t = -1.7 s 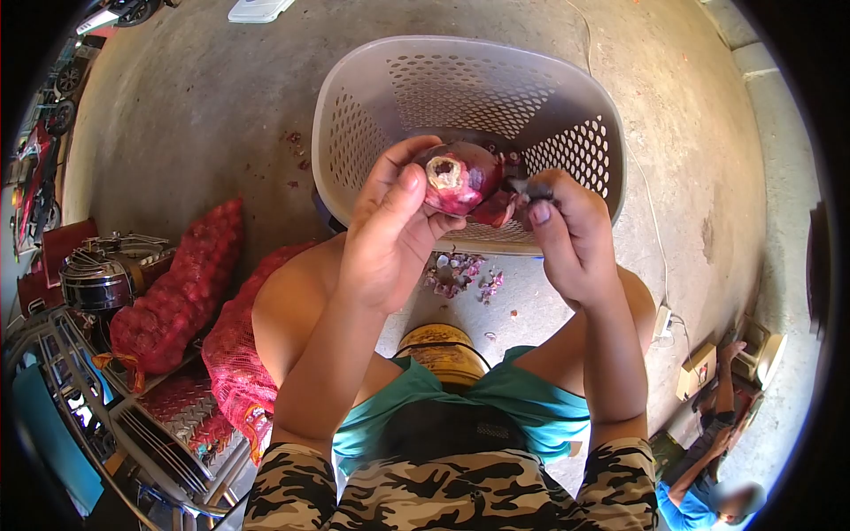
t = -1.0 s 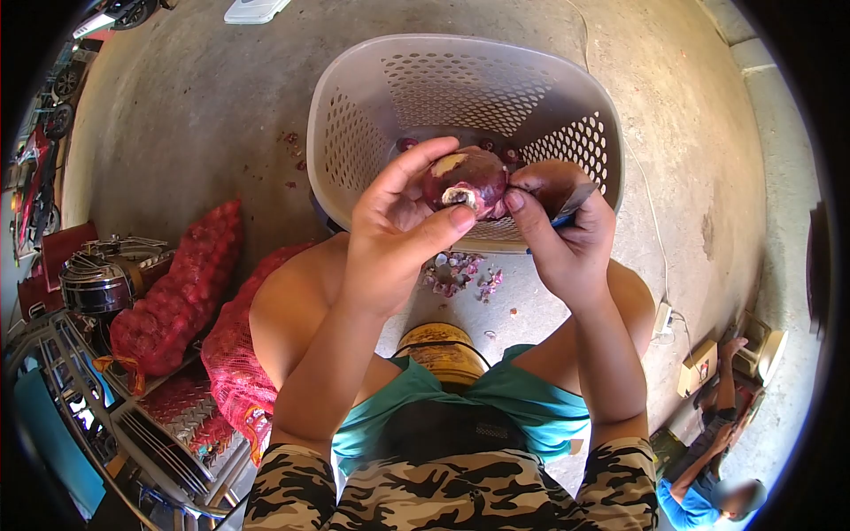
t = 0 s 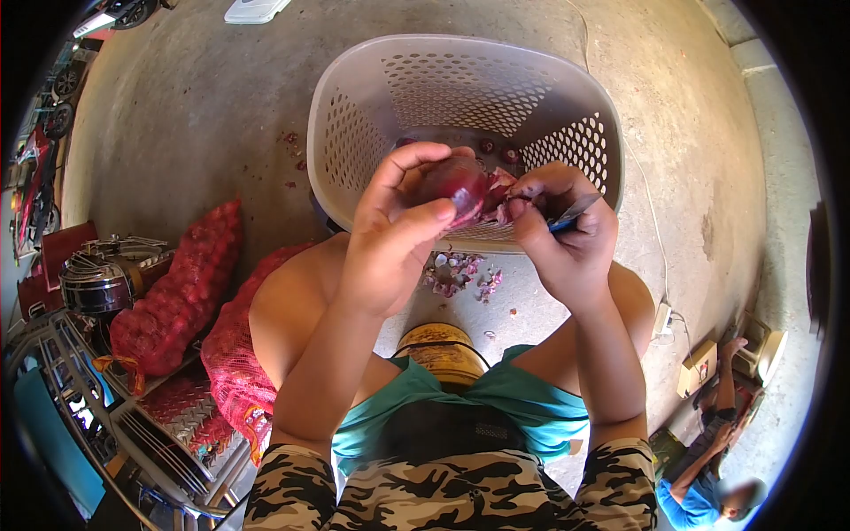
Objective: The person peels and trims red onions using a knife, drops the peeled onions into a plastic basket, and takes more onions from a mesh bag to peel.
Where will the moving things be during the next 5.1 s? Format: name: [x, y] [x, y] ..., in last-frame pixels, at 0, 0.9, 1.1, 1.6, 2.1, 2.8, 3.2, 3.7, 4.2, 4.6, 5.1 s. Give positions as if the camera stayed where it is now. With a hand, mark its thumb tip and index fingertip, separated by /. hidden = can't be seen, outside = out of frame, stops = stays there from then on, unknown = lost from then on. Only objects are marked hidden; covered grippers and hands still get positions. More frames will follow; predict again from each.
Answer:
red onion: [449, 190] [460, 202] [470, 199] [470, 200] [463, 194] [459, 217] [444, 222] [355, 182] [379, 186] [384, 190] [424, 209]
blue-handled knife: [562, 219] [553, 216] [560, 216] [564, 218] [559, 213] [550, 241] [544, 245] [546, 259] [500, 280] [484, 285] [493, 233]
left hand: [442, 203]/[443, 144] [489, 232]/[461, 150] [491, 240]/[463, 149] [479, 243]/[461, 156] [476, 231]/[456, 141] [426, 233]/[476, 159] [432, 232]/[460, 169] [346, 183]/[358, 129] [346, 172]/[388, 130] [349, 175]/[399, 137] [386, 198]/[443, 156]
right hand: [514, 207]/[523, 191] [501, 205]/[508, 187] [515, 200]/[526, 176] [517, 198]/[529, 164] [504, 202]/[521, 172] [505, 246]/[545, 221] [493, 260]/[540, 230] [502, 274]/[540, 252] [471, 277]/[473, 263] [487, 298]/[481, 268] [452, 272]/[481, 233]

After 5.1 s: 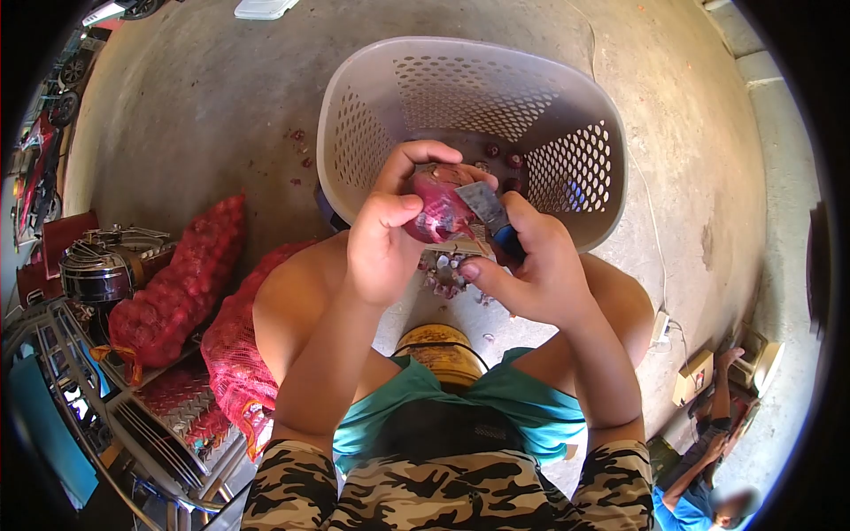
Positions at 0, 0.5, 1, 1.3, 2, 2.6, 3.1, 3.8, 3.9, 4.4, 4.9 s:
red onion: [438, 206] [448, 215] [445, 213] [442, 211] [433, 207] [400, 177] [413, 187] [421, 193] [416, 190] [454, 216] [454, 224]
blue-handled knife: [502, 232] [499, 224] [482, 220] [476, 216] [463, 215] [505, 252] [514, 259] [528, 215] [529, 216] [509, 231] [520, 216]
left hand: [404, 193]/[458, 156] [417, 213]/[463, 169] [412, 209]/[456, 166] [409, 210]/[449, 164] [417, 235]/[421, 164] [353, 179]/[392, 125] [393, 188]/[403, 134] [425, 188]/[429, 149] [412, 179]/[418, 143] [430, 174]/[462, 163] [420, 173]/[461, 170]
right hand: [462, 268]/[490, 233] [456, 252]/[496, 222] [446, 248]/[480, 224] [446, 243]/[472, 227] [458, 234]/[460, 240] [495, 263]/[509, 260] [478, 274]/[503, 261] [510, 226]/[537, 207] [507, 230]/[533, 202] [489, 253]/[486, 186] [509, 233]/[502, 194]

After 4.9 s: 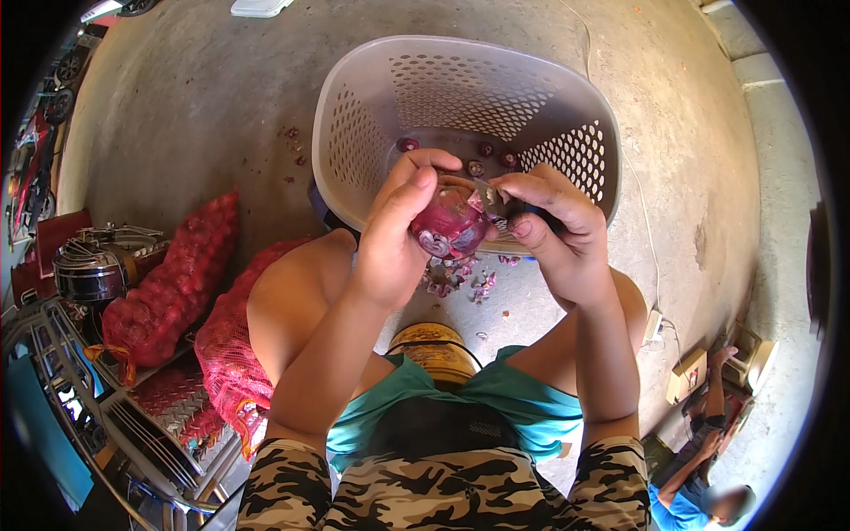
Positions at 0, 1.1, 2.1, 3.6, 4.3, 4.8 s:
red onion: [450, 220] [444, 220] [441, 224] [444, 238] [414, 191] [430, 180]
blue-handled knife: [515, 212] [520, 213] [502, 236] [534, 207] [503, 275] [491, 272]
left hand: [417, 169]/[458, 167] [394, 156]/[442, 167] [409, 156]/[461, 183] [402, 162]/[468, 198] [362, 141]/[417, 144] [400, 171]/[416, 131]
right hand: [505, 229]/[498, 191] [500, 230]/[498, 194] [489, 256]/[476, 218] [531, 226]/[522, 185] [475, 292]/[480, 274] [493, 280]/[487, 259]

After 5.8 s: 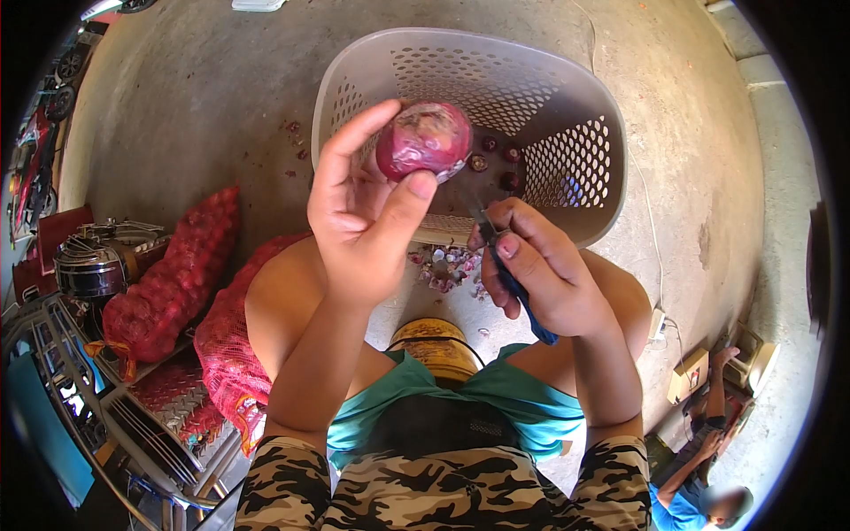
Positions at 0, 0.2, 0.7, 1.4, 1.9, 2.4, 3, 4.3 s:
red onion: [425, 142] [418, 142] [456, 159] [467, 185] [474, 208] [469, 202] [477, 216] [467, 200]
blue-handled knife: [507, 271] [512, 262] [519, 218] [533, 209] [526, 220] [526, 217] [539, 185] [562, 189]
left hand: [432, 181]/[388, 102] [427, 180]/[378, 99] [450, 189]/[443, 134] [470, 197]/[455, 125] [473, 207]/[482, 161] [476, 215]/[477, 155] [471, 202]/[473, 136] [450, 174]/[479, 146]
right hand: [502, 236]/[478, 242] [519, 240]/[487, 241] [533, 208]/[510, 195] [530, 212]/[522, 206] [526, 224]/[518, 219] [525, 221]/[517, 219] [537, 203]/[534, 199] [548, 205]/[544, 182]

